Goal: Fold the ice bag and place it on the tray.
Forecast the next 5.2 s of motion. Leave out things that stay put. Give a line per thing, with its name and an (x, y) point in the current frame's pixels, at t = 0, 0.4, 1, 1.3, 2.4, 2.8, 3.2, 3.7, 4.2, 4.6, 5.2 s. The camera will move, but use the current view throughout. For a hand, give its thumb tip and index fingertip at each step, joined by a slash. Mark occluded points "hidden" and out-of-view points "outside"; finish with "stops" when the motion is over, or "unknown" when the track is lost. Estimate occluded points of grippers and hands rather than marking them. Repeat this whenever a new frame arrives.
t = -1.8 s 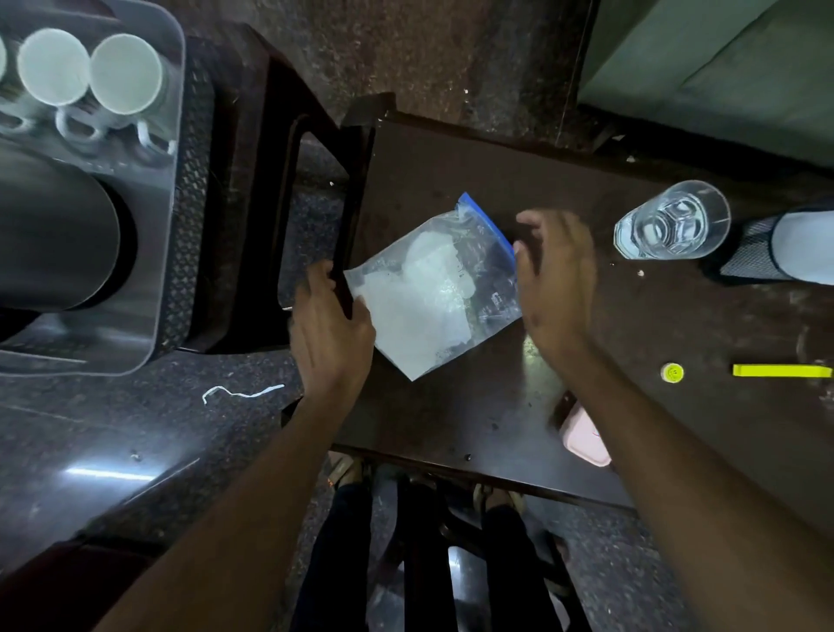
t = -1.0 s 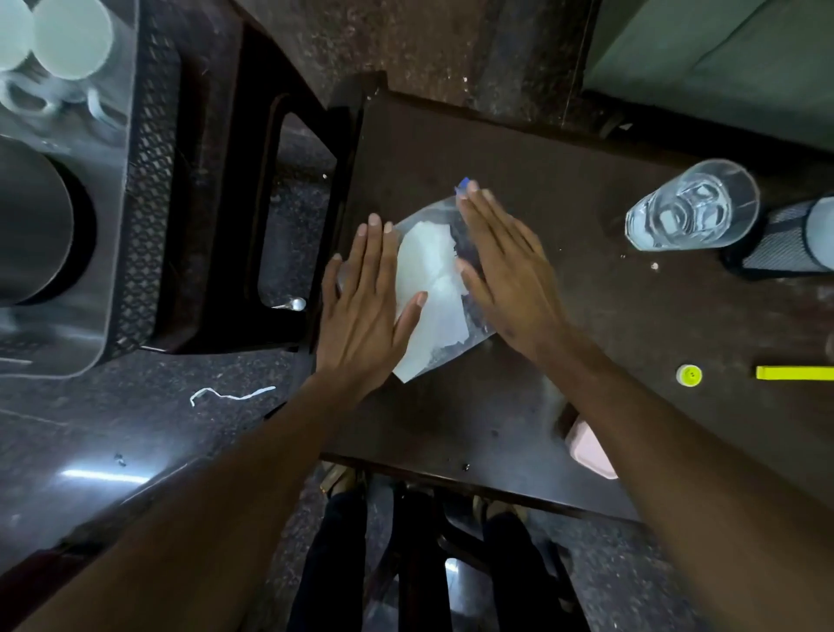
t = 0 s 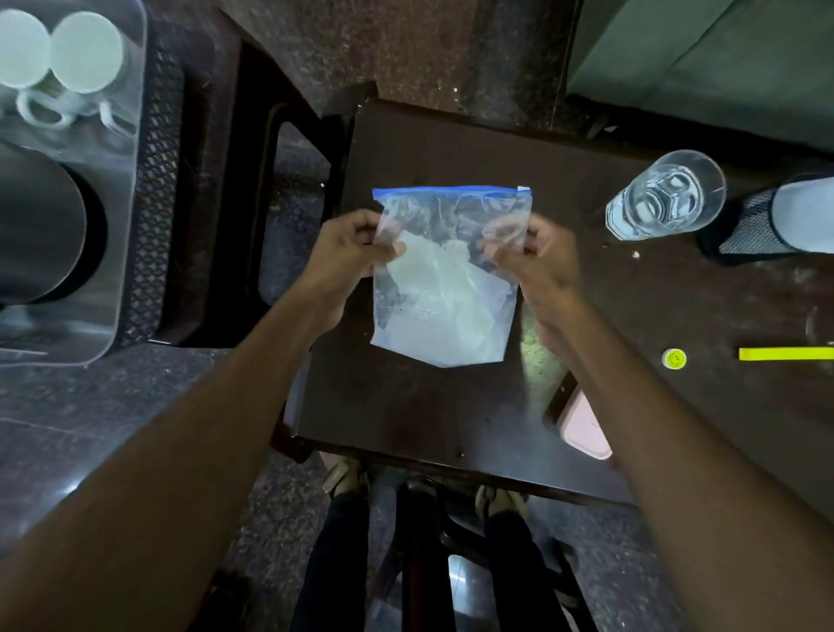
clear zip bag of ice with blue seal: (447, 278) (440, 278) (438, 304) (435, 306) (436, 311) (435, 340) (422, 401) (422, 383) (430, 354) (435, 363) (433, 365)
left hand: (401, 248)/(397, 240) (389, 261)/(391, 241) (386, 252)/(395, 267) (387, 286)/(398, 264) (396, 298)/(399, 261) (373, 317)/(388, 309) (370, 402)/(382, 387) (391, 397)/(390, 376) (383, 367)/(398, 346) (393, 391)/(402, 368) (407, 374)/(403, 352)
right hand: (485, 251)/(489, 232) (492, 263)/(491, 234) (525, 276)/(485, 272) (456, 310)/(444, 293) (481, 305)/(478, 261) (499, 331)/(482, 314) (450, 418)/(462, 384) (469, 405)/(447, 365) (478, 379)/(450, 344) (472, 405)/(451, 372) (445, 364)/(441, 363)

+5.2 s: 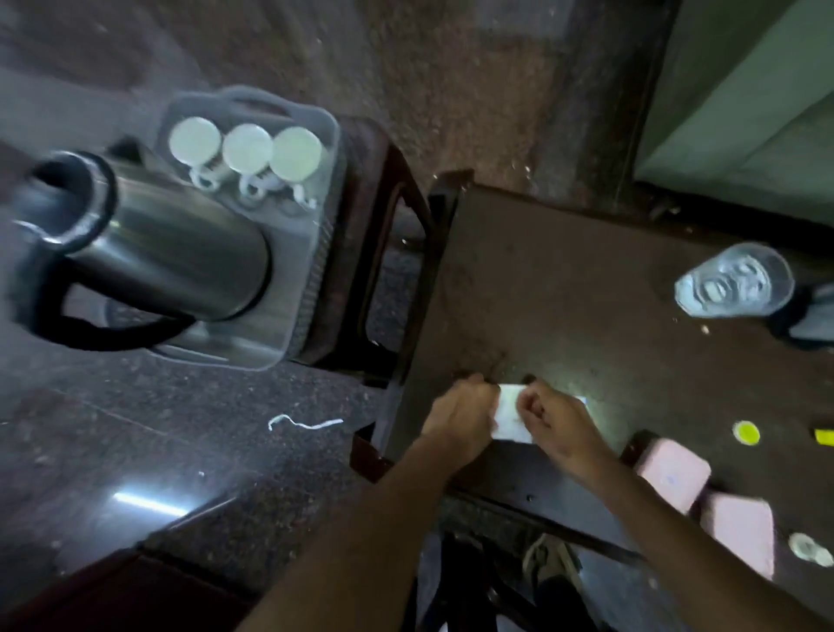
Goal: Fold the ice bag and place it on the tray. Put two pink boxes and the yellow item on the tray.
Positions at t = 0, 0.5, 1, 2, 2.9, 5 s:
clear zip bag of ice with blue seal: (512, 412) (508, 414) (255, 260) (289, 278) hidden hidden
pink lidded box: (674, 474) (674, 474) (674, 474) (674, 474) (692, 475) (275, 319)
pink lidded box: (740, 530) (740, 530) (740, 530) (740, 530) (750, 534) (280, 259)
left hand: (489, 416)/(485, 396) (459, 418)/(455, 385) (227, 311)/(216, 294) (285, 331)/(276, 327) (692, 513)/(676, 431) (260, 336)/(260, 335)
right hand: (524, 412)/(521, 411) (537, 423)/(545, 415) (257, 219)/(271, 192) (338, 322)/(320, 280) (740, 574)/(745, 494) (279, 266)/(273, 216)

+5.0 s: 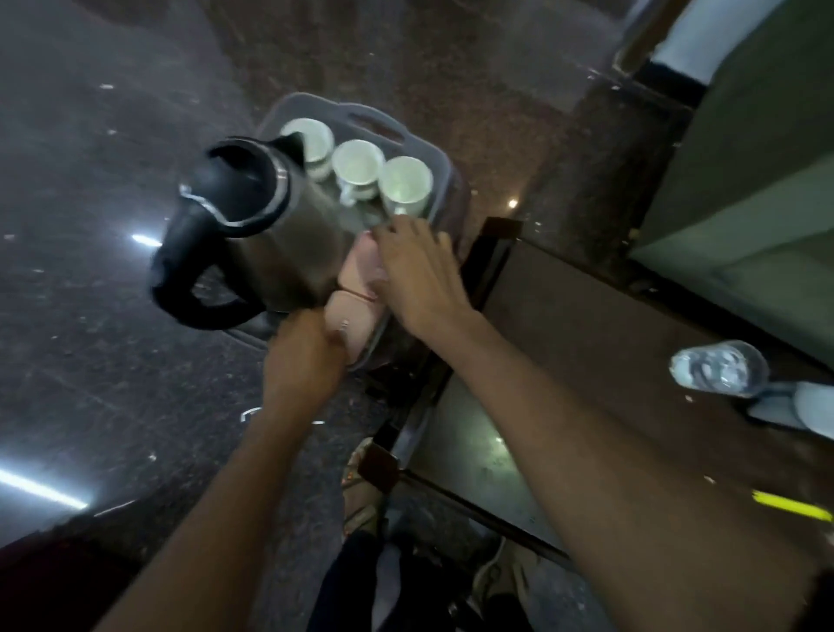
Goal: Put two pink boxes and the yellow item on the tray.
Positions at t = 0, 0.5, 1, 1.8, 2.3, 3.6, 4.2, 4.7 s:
long yellow stick: (792, 506) (792, 506) (792, 506) (787, 507) (746, 511) (351, 237) (347, 225) (347, 225)
tiny white bottle: (745, 587) (745, 587) (749, 588) hidden hidden hidden hidden (302, 328)
left hand: (337, 338)/(329, 336) (526, 419)/(497, 389) (724, 532)/(726, 490) (722, 499)/(728, 482) (667, 471)/(666, 461) (285, 358)/(294, 343) (300, 349)/(287, 327) (295, 345)/(301, 349)
right hand: (373, 277)/(375, 229) (618, 537)/(612, 507) (754, 590)/(782, 584) (826, 540)/(809, 496) (784, 532)/(769, 514) (362, 212)/(348, 213) (289, 315)/(286, 314) (314, 327)/(295, 305)

